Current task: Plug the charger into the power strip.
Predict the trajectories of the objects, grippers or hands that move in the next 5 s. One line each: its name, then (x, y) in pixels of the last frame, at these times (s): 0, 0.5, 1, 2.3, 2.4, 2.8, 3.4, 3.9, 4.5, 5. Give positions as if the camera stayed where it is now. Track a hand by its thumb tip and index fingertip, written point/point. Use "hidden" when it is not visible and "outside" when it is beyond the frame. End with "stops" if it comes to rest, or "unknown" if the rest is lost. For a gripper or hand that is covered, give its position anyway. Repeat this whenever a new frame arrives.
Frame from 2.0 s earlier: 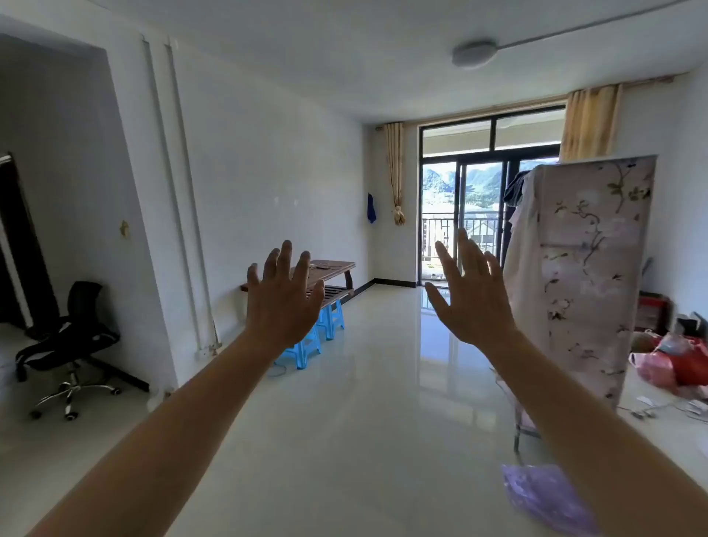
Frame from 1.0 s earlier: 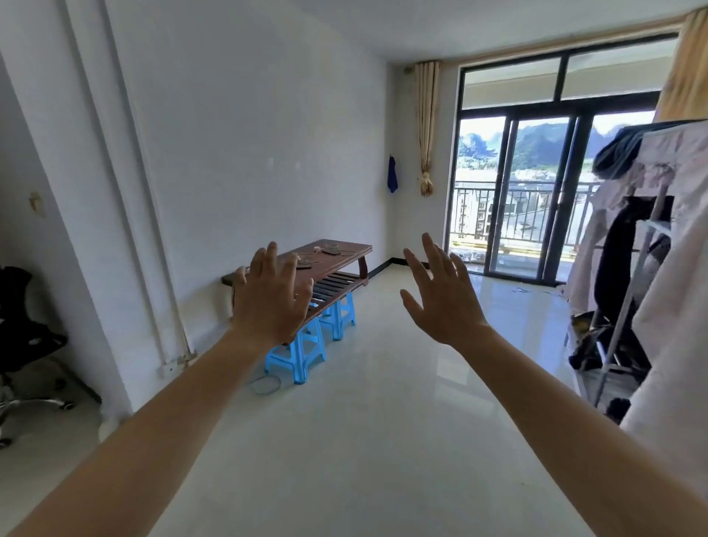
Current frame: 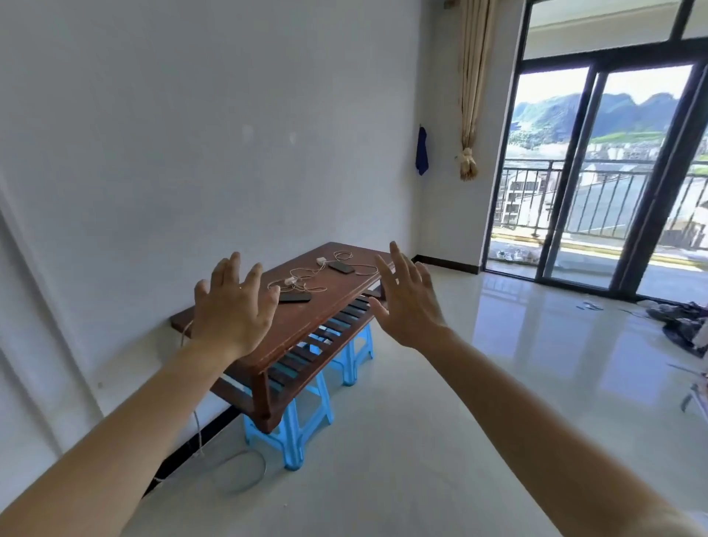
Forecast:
small white charger: (290, 281) (290, 281) (290, 281) (283, 278) (275, 273) (247, 273) (233, 286) (229, 287) stops
white charging cable: (303, 281) (303, 281) (303, 281) (303, 281) (300, 277) (290, 275) (290, 282) (292, 284) (296, 289) (289, 293)
left hand: (272, 287)/(255, 265) (316, 237)/(306, 228) (278, 243)/(266, 239) (268, 302)/(263, 305) (263, 301)/(260, 304) (235, 302)/(222, 301) (235, 309)/(221, 306) stops
right hand: (370, 300)/(379, 257) (364, 247)/(370, 225) (311, 242)/(312, 228) (283, 279)/(282, 279) (278, 276)/(274, 274) (250, 277)/(245, 274) (239, 287)/(231, 286) (232, 288)/(226, 288) (229, 291)/(221, 291) (235, 292)/(222, 287)

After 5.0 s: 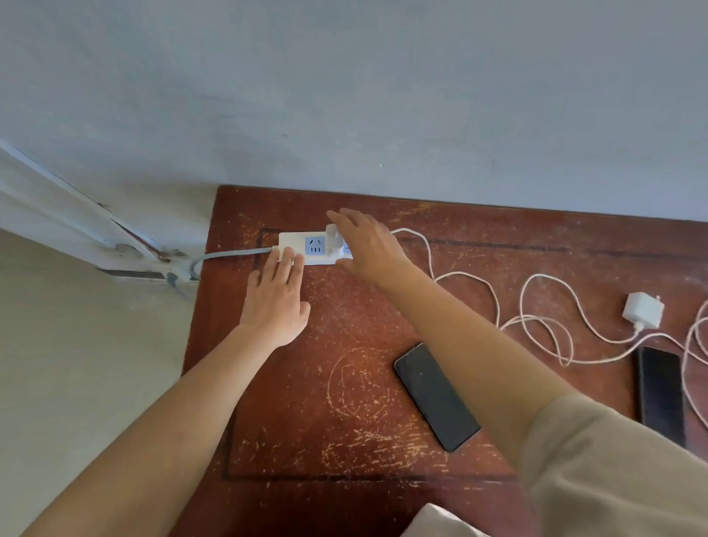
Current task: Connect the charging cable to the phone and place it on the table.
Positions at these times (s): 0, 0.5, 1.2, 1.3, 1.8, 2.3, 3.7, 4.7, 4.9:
black smartphone: (436, 397) (427, 378) (444, 393) (447, 394) (416, 363) (384, 332) (387, 342) (404, 348) (407, 352)
white charging cable: (476, 288) (476, 288) (476, 288) (476, 288) (476, 288) (478, 329) (483, 340) (473, 330) (473, 330)
left hand: (307, 298)/(296, 253) (364, 367)/(356, 334) (454, 366)/(405, 341) (468, 378)/(433, 358) (437, 345)/(425, 347) (356, 292)/(411, 300) (364, 304)/(412, 299) (364, 304)/(428, 306) (371, 308)/(426, 310)
right hand: (342, 258)/(335, 214) (426, 405)/(471, 362) (455, 434)/(456, 413) (465, 441)/(462, 416) (487, 405)/(512, 399) (502, 403)/(481, 398) (466, 429)/(444, 440) (478, 438)/(459, 426) (490, 423)/(460, 423)

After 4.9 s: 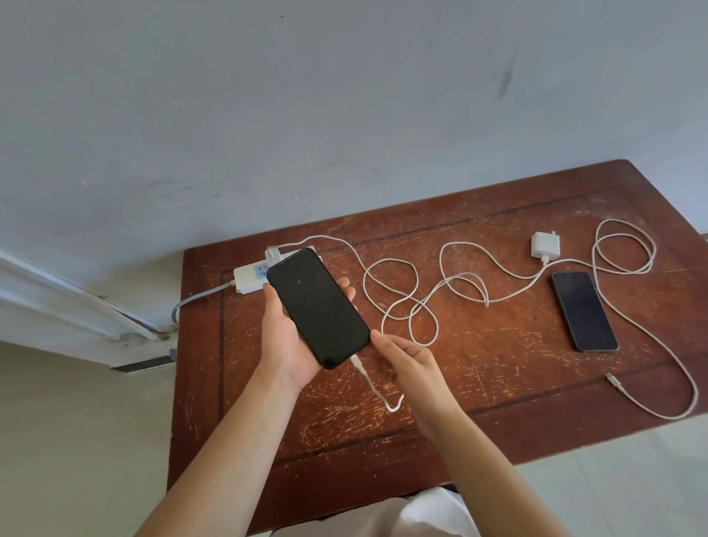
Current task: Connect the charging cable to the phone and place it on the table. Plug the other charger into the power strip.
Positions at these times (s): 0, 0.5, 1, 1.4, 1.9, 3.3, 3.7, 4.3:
black smartphone: (317, 308) (322, 309) (322, 310) (327, 308) (321, 333) (303, 338) stops
left hand: (276, 279)/(326, 275) (284, 281)/(325, 277) (287, 283)/(316, 273) (304, 302)/(316, 287) (303, 336)/(309, 322) (300, 376)/(288, 350) (351, 370)/(339, 338) (553, 375)/(534, 337)
right hand: (374, 331)/(356, 339) (373, 337)/(356, 340) (367, 339)/(353, 338) (368, 340)/(358, 334) (357, 358)/(350, 354) (347, 378)/(358, 354) (423, 390)/(445, 364) (628, 400)/(658, 382)

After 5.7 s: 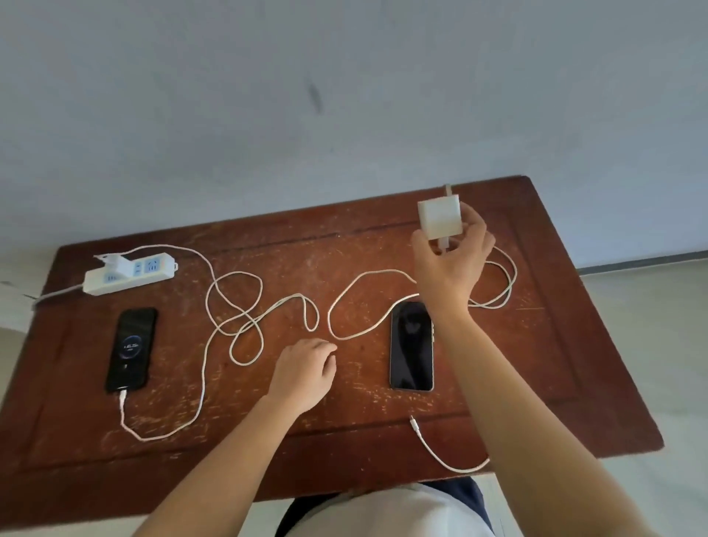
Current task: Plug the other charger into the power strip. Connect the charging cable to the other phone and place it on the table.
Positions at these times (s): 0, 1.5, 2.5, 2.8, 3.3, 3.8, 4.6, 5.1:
large white charger: (440, 217) (144, 266) (140, 267) stops
dark smartphone with gray rim: (412, 345) (412, 345) (412, 345) (412, 345) (412, 345) (412, 345) (407, 346) (352, 381)
white charging cable: (494, 286) (384, 282) (399, 282) (414, 286) (463, 290) stops
left hand: (332, 356)/(335, 346) (120, 309)/(125, 290) (118, 310)/(120, 289) (117, 308)/(120, 287) (151, 317)/(147, 289) (322, 379)/(334, 346) (317, 385)/(346, 360) (357, 359)/(363, 360)
right hand: (418, 235)/(459, 209) (153, 270)/(142, 250) (136, 281)/(138, 256) (133, 279)/(135, 251) (218, 313)/(240, 276) (376, 418)/(424, 402) (388, 380)/(429, 367) (344, 427)/(371, 388)

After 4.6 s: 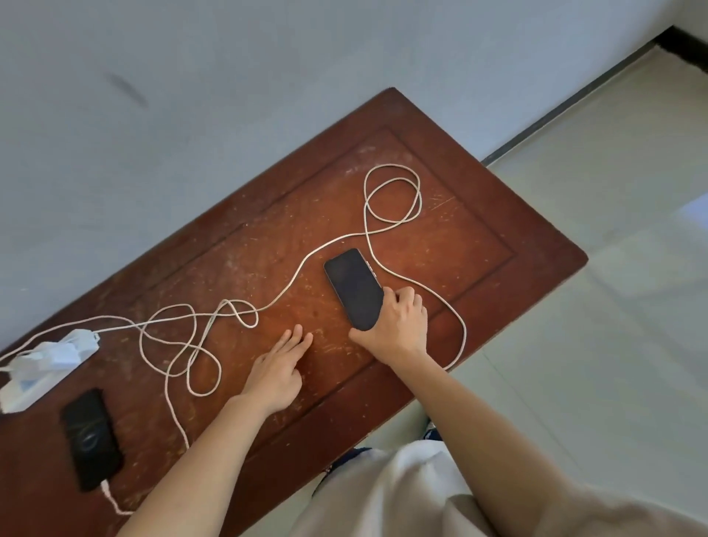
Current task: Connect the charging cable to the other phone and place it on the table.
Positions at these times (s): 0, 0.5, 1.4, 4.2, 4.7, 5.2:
dark smartphone with gray rim: (355, 288) (312, 342) (255, 317) hidden (243, 300) (241, 301)
white charging cable: (384, 216) (384, 216) (366, 229) (355, 239) stops
left hand: (291, 365)/(308, 329) (297, 318)/(315, 319) (183, 310)/(249, 282) unknown
right hand: (349, 326)/(383, 296) (318, 384)/(334, 339) (359, 302)/(350, 304) (284, 343)/(276, 368) (299, 345)/(285, 356) (304, 346)/(291, 352)

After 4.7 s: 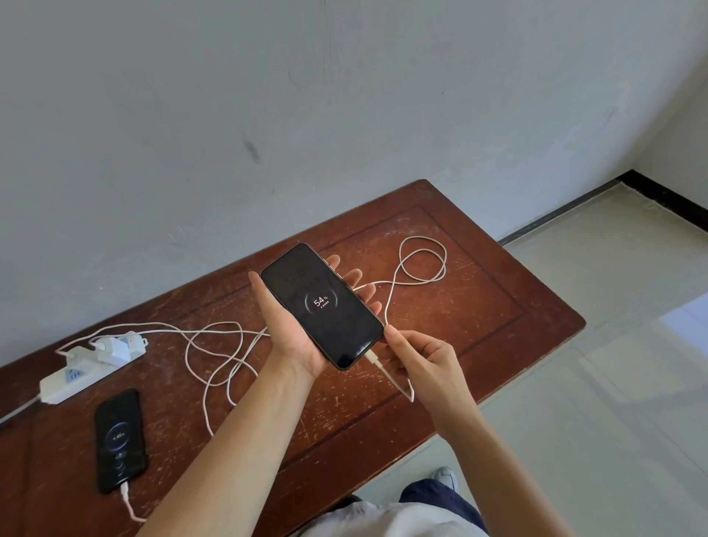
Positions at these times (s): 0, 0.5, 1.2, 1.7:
dark smartphone with gray rim: (322, 306) (323, 306) (327, 310) (358, 338)
left hand: (259, 273)/(333, 263) (263, 271)/(342, 262) (270, 282)/(337, 272) (338, 327)/(356, 327)
right hand: (391, 324)/(374, 336) (392, 328)/(375, 336) (407, 378)/(396, 380) (451, 355)/(444, 350)

